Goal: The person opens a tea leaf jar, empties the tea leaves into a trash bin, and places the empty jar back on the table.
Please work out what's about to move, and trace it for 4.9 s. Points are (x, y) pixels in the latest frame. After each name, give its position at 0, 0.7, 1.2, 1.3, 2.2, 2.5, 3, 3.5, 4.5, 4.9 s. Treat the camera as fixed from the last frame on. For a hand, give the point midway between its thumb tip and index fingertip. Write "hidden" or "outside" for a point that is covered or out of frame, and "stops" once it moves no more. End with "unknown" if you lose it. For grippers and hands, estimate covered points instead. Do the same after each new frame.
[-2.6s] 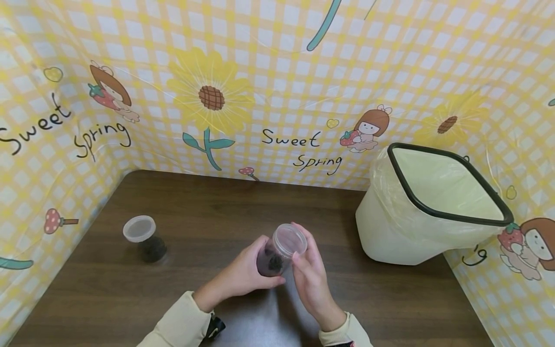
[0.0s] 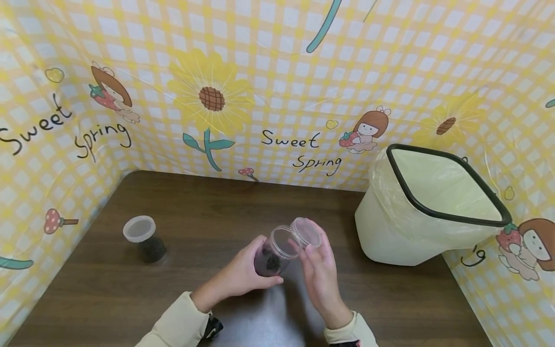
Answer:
clear plastic jar: (275, 254) (263, 254) (258, 254) (257, 253) (252, 251) stops
round translucent lid: (306, 232) (319, 236) (316, 247) (316, 248) (320, 252) (319, 258) (321, 268) stops
dark tea leaves: (271, 262) (257, 263) (251, 263) (251, 262) (247, 260) stops
left hand: (271, 262) (258, 263) (253, 263) (252, 262) (249, 260) stops
right hand: (295, 230) (310, 232) (306, 238) (305, 240) (310, 248) (309, 256) (309, 263) (308, 266) stops

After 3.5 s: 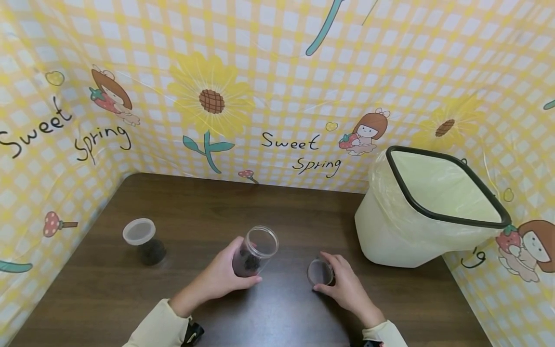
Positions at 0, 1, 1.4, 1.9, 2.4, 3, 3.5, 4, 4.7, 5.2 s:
clear plastic jar: (254, 252) (252, 251) (252, 251) (252, 248) (255, 248) (259, 243) (258, 236) (263, 228) (275, 211) (287, 206)
dark tea leaves: (249, 261) (247, 260) (247, 260) (247, 258) (249, 258) (252, 254) (250, 247) (254, 239) (266, 223) (276, 216)
left hand: (249, 262) (248, 260) (248, 260) (250, 256) (251, 257) (252, 251) (249, 246) (254, 238) (265, 219) (277, 214)
right hand: (308, 268) (307, 270) (306, 271) (314, 258) (338, 245) (397, 221) (469, 200) (501, 210) (497, 213) (494, 212)

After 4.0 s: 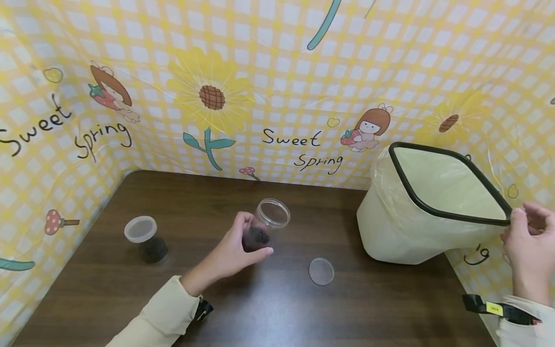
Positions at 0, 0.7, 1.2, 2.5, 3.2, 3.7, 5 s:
clear plastic jar: (265, 226) (277, 209) (288, 203) (332, 184) (351, 175) (362, 169) (396, 160)
dark tea leaves: (256, 237) (267, 220) (277, 214) (316, 193) (333, 186) (342, 180) (373, 169)
left hand: (255, 235) (267, 217) (278, 212) (316, 194) (334, 185) (343, 180) (373, 167)
right hand: (506, 207) (501, 211) (498, 210) (490, 210) stops

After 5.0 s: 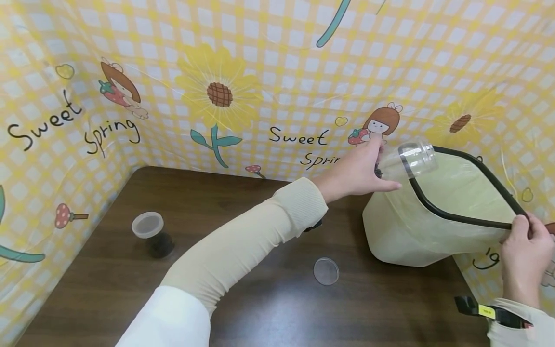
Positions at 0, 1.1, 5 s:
clear plastic jar: (406, 161) (423, 159) (429, 160)
dark tea leaves: (382, 170) hidden (419, 167)
left hand: (381, 167) (393, 165) (414, 139)

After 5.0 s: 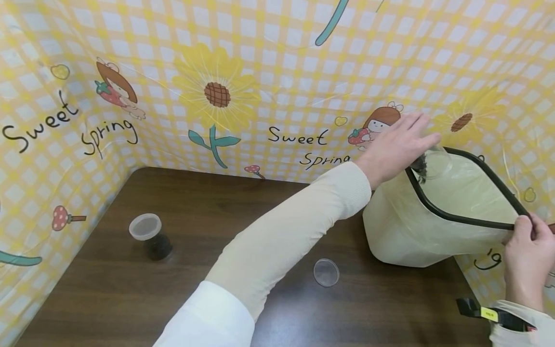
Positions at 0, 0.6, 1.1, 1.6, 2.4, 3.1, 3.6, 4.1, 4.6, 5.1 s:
left hand: (415, 139) (418, 139) (419, 141) (423, 142) (425, 147) (423, 148) (416, 144) (413, 142) (411, 144) (407, 148)

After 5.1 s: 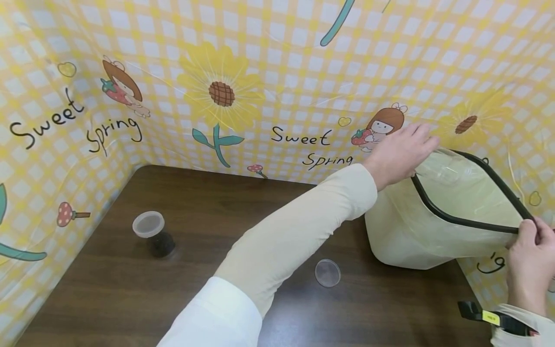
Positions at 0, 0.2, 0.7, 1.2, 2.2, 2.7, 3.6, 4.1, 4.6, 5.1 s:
clear plastic jar: (440, 164) (442, 162) (440, 153) (427, 146) (420, 145) (409, 152) (368, 179) (355, 189) (339, 198) (328, 207)
left hand: (411, 150) (410, 154) (409, 154) (399, 150) (393, 156) (384, 163) (353, 188) (343, 198) (329, 206) (322, 215)

